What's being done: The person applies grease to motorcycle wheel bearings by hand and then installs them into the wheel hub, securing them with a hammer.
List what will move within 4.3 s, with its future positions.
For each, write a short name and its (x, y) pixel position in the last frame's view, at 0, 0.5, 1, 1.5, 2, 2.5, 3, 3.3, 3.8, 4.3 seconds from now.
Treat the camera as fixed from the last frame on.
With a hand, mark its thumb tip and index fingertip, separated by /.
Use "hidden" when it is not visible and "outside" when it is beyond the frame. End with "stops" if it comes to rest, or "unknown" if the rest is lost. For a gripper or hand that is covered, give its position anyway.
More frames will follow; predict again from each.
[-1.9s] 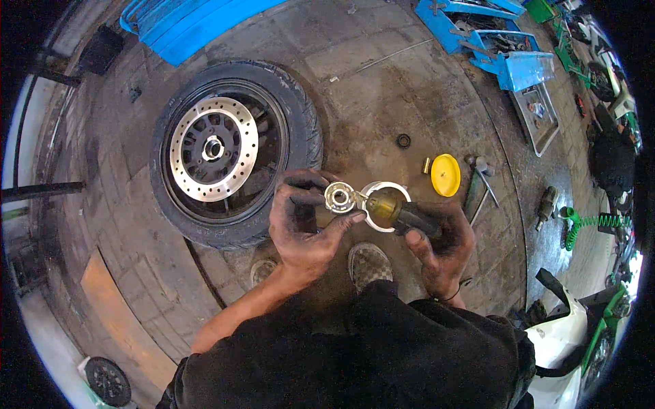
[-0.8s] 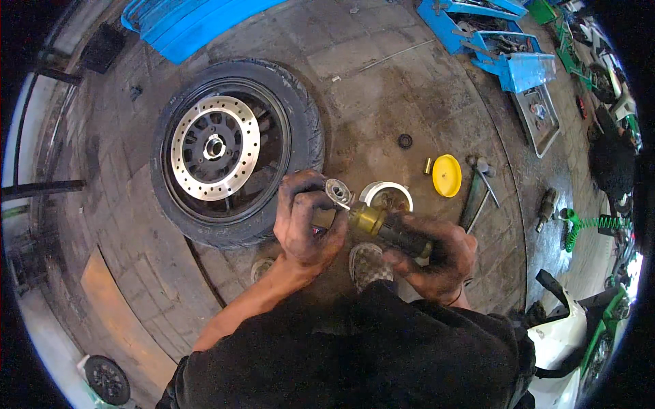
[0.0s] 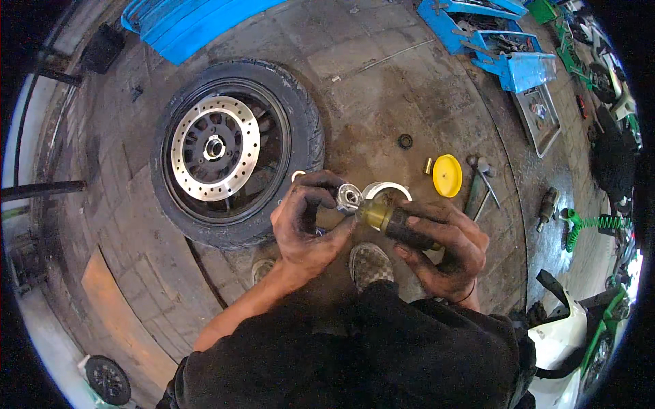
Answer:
steel ball bearing: (349, 197) (352, 200) (355, 205) (352, 212) (349, 244) (348, 241) (325, 200) (319, 197) (312, 191) (311, 191)
yellow and black screwdriver: (394, 221) (407, 219) (410, 224) (406, 221) (405, 234) (407, 240) (428, 231) (433, 235) (434, 234) (462, 188)
left hand: (354, 213)/(335, 202) (356, 224)/(330, 196) (341, 210)/(349, 182) (335, 187)/(363, 201) (361, 207)/(363, 244) (361, 205)/(357, 247) (312, 169)/(336, 196) (303, 170)/(323, 188) (295, 167)/(322, 185) (290, 170)/(316, 182)
right hand: (398, 248)/(410, 220) (422, 241)/(426, 228) (423, 242)/(426, 231) (427, 241)/(424, 231) (436, 242)/(430, 240) (434, 247)/(430, 240) (440, 230)/(435, 229) (441, 235)/(441, 234) (437, 249)/(439, 239) (456, 197)/(467, 194)

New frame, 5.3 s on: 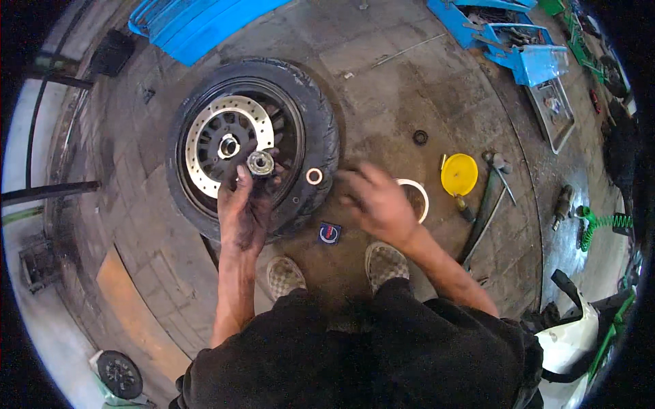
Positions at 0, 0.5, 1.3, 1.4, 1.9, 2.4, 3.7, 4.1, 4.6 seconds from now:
steel ball bearing: (260, 164) (260, 175) (343, 188) (343, 188) (345, 197) (355, 210) (354, 198) (339, 197) (340, 196)
yellow and black screwdriver: (464, 209) (464, 209) (464, 209) (464, 209) (464, 209) (464, 209) (464, 209) (449, 219) (452, 212)
orange bearing seal ring: (314, 176) (314, 176) (344, 186) (344, 186) (346, 196) (356, 210) hidden (339, 195) (341, 194)
left hand: (238, 166)/(251, 146) (241, 178)/(250, 161) (323, 190)/(335, 172) (325, 190)/(337, 172) (339, 205)/(334, 181) (347, 211)/(344, 183) (343, 194)/(349, 195) (329, 189)/(337, 188) (330, 187)/(339, 185)
right hand: (355, 200)/(348, 176) (329, 186)/(311, 166) (342, 209)/(351, 170) (342, 207)/(352, 171) (359, 200)/(359, 182) (363, 214)/(366, 201) (369, 210)/(370, 197) (445, 225)/(457, 213) (444, 226)/(459, 203)

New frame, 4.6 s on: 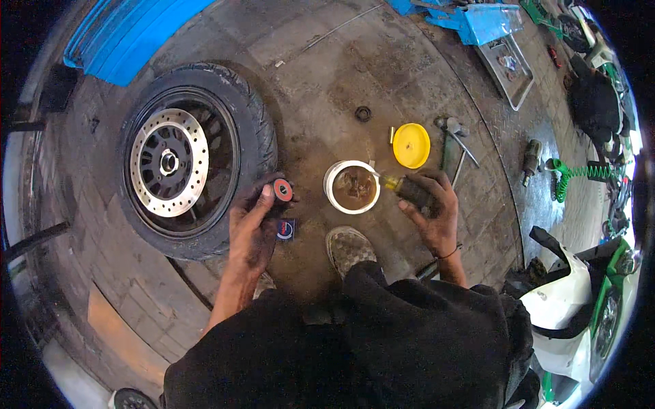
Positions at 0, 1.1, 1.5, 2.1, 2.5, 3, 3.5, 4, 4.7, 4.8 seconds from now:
steel ball bearing: (281, 191) (286, 196) (285, 196) (292, 192) (311, 194) (284, 185) (280, 186) stops
yellow and black screwdriver: (405, 188) (370, 179) (367, 182) (376, 184) (361, 191) (400, 180) (406, 198) (412, 199) (405, 196) (411, 195)
orange bearing seal ring: (283, 189) (287, 195) (286, 195) (293, 191) (312, 192) (285, 184) (280, 185) stops
left hand: (268, 185)/(280, 180) (270, 187)/(283, 182) (271, 189)/(284, 184) (278, 190)/(290, 182) (292, 189)/(308, 179) (262, 184)/(282, 174) (258, 183)/(276, 171) stops
right hand: (401, 203)/(413, 177) (370, 189)/(380, 168) (371, 192)/(376, 166) (393, 187)/(391, 168) (397, 187)/(382, 170) (423, 179)/(413, 173) (410, 198)/(413, 195) (416, 201)/(424, 196) (426, 211)/(413, 203) (431, 211)/(419, 202)

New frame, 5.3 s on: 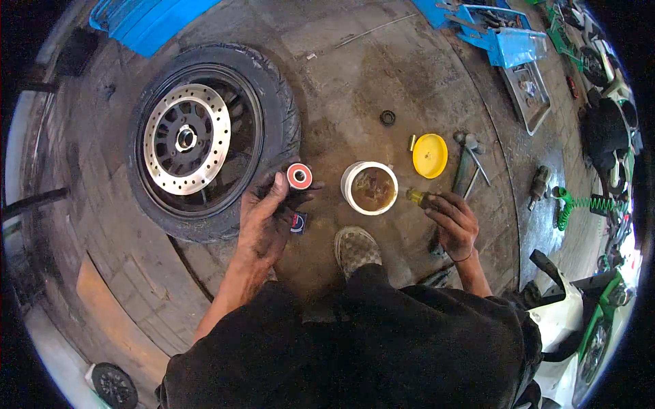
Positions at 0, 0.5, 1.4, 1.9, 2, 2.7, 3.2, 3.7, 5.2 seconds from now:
steel ball bearing: (299, 177) (319, 188) (331, 200) (330, 193) (328, 192) (299, 170) (296, 165) (303, 174) (256, 187)
yellow and black screwdriver: (424, 199) (414, 211) (382, 209) (382, 210) (376, 209) (332, 193) (335, 186) (350, 183) (451, 185)
orange bearing seal ring: (299, 176) (320, 187) hidden hidden hidden hidden hidden hidden hidden
orange bearing seal ring: hidden hidden (335, 201) (333, 194) (331, 193) (303, 168) (301, 163) (316, 171) (262, 175)
left hand: (280, 172)/(299, 166) (304, 184)/(315, 173) (326, 206)/(336, 181) (325, 198)/(335, 177) (324, 198)/(332, 181) (299, 172)/(302, 157) (298, 171)/(296, 152) (292, 172)/(301, 157) (265, 195)/(258, 162)
right hand: (438, 218)/(432, 208) (434, 223)/(430, 204) (381, 227)/(387, 193) (377, 225)/(381, 191) (375, 223)/(375, 190) (331, 204)/(333, 172) (328, 198)/(342, 170) (344, 194)/(352, 171) (441, 194)/(453, 175)

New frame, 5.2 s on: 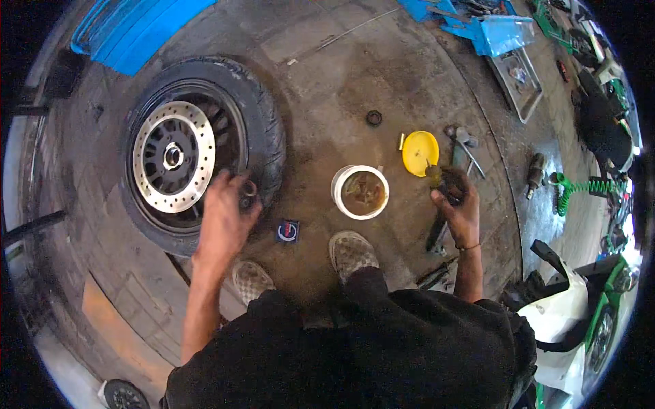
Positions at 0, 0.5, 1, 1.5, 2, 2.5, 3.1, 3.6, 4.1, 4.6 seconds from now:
steel ball bearing: (244, 200) (230, 198) (217, 195) (262, 207) (290, 219) (292, 215) (320, 204) (313, 196) (305, 191) (304, 192)
yellow and black screwdriver: (441, 182) (458, 186) (441, 167) (432, 171) stops
left hand: (254, 208)/(244, 176) (242, 201)/(237, 165) (240, 220)/(224, 177) (268, 224)/(263, 189) (296, 235)/(293, 205) (299, 232)/(295, 201) (326, 225)/(315, 190) (334, 215)/(304, 177) (325, 209)/(296, 173) (325, 212)/(296, 176)
right hand: (432, 192)/(443, 171) (450, 196)/(463, 179) (444, 180)/(449, 158) (399, 212)/(388, 186) (401, 207)/(384, 185) (393, 223)/(384, 198) (372, 250)/(352, 194) (347, 247)/(323, 179) (372, 211)/(330, 191) (374, 216)/(330, 193)

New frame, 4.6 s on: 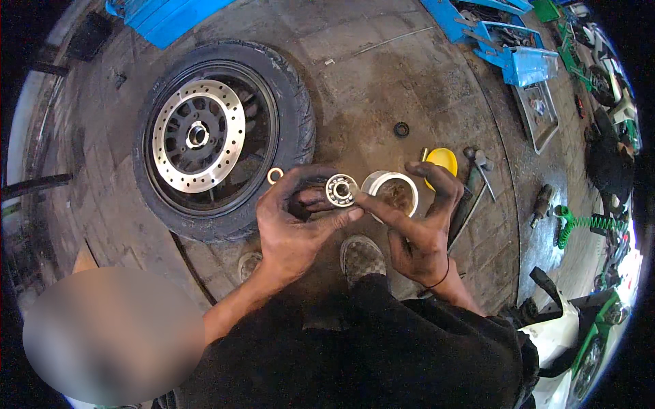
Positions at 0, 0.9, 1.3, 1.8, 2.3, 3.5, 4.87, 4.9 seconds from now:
steel ball bearing: (341, 190) (322, 190) (323, 189) (342, 190) (370, 212) (351, 190) (346, 193) (346, 193)
left hand: (360, 212)/(335, 173) (336, 210)/(314, 178) (338, 211)/(316, 176) (354, 212)/(338, 175) (375, 233)/(367, 192) (366, 215)/(345, 174) (370, 215)/(328, 162) (370, 214)/(327, 161)
right hand: (401, 223)/(367, 195) (377, 227)/(391, 189) (378, 226)/(395, 197) (433, 243)/(427, 202) (402, 244)/(387, 198) (421, 200)/(386, 186) (383, 251)/(365, 193) (382, 251)/(364, 193)

